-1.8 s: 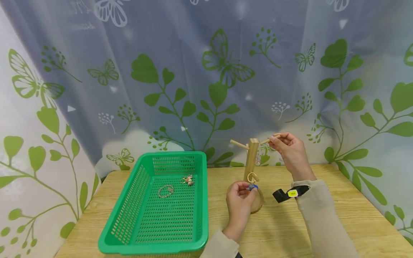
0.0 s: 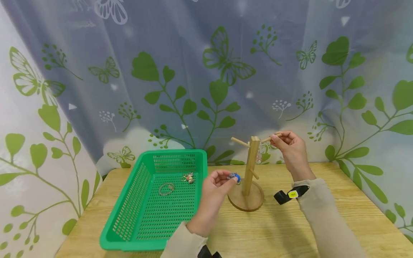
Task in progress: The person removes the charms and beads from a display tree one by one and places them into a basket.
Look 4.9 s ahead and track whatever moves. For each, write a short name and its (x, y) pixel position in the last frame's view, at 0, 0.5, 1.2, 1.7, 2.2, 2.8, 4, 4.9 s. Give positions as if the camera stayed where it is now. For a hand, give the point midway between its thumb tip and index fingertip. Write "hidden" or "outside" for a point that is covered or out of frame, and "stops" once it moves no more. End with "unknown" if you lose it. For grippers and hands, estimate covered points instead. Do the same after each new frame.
blue charm keyring: (236, 177) (219, 166) (193, 158) (184, 157) (177, 159) (173, 159) (168, 171) (170, 183)
left hand: (233, 174) (217, 164) (195, 156) (185, 156) (179, 156) (175, 156) (169, 168) (170, 177)
right hand: (270, 135) (271, 135) (273, 139) (269, 145) (267, 147) (261, 146) (263, 151) (267, 153)

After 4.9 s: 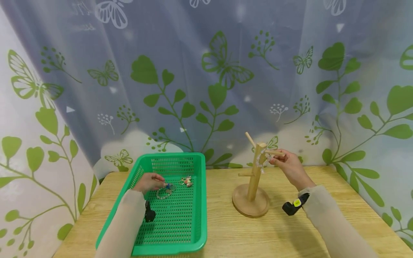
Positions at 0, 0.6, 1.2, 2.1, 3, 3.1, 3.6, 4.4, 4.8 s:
blue charm keyring: (168, 186) (179, 185) stops
white bead bracelet: (262, 160) (262, 160) (262, 160) (262, 160) (262, 160) (262, 160) (251, 162) stops
wooden display tree: (254, 181) (251, 182) (248, 183) stops
left hand: (168, 180) (185, 170) (205, 165) (228, 158) (240, 157) (240, 157) (242, 157) (245, 156) (246, 155)
right hand: (265, 156) (264, 160) (262, 162) stops

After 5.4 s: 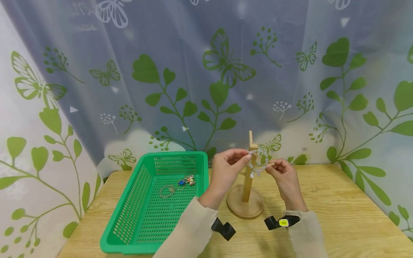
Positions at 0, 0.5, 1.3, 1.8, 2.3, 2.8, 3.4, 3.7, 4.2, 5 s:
white bead bracelet: (258, 163) (253, 162) (239, 162) (222, 161) (205, 164) (192, 166) (182, 170) (180, 174) (177, 178) (177, 185)
left hand: (248, 153) (244, 154) (232, 152) (215, 152) (200, 155) (188, 157) (180, 162) (179, 164) (177, 167) (177, 175)

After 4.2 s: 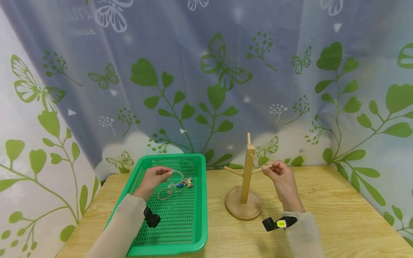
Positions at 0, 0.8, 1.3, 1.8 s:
white bead bracelet: (176, 180) (175, 187) (175, 190) (175, 194)
left hand: (175, 169) (175, 177) stops

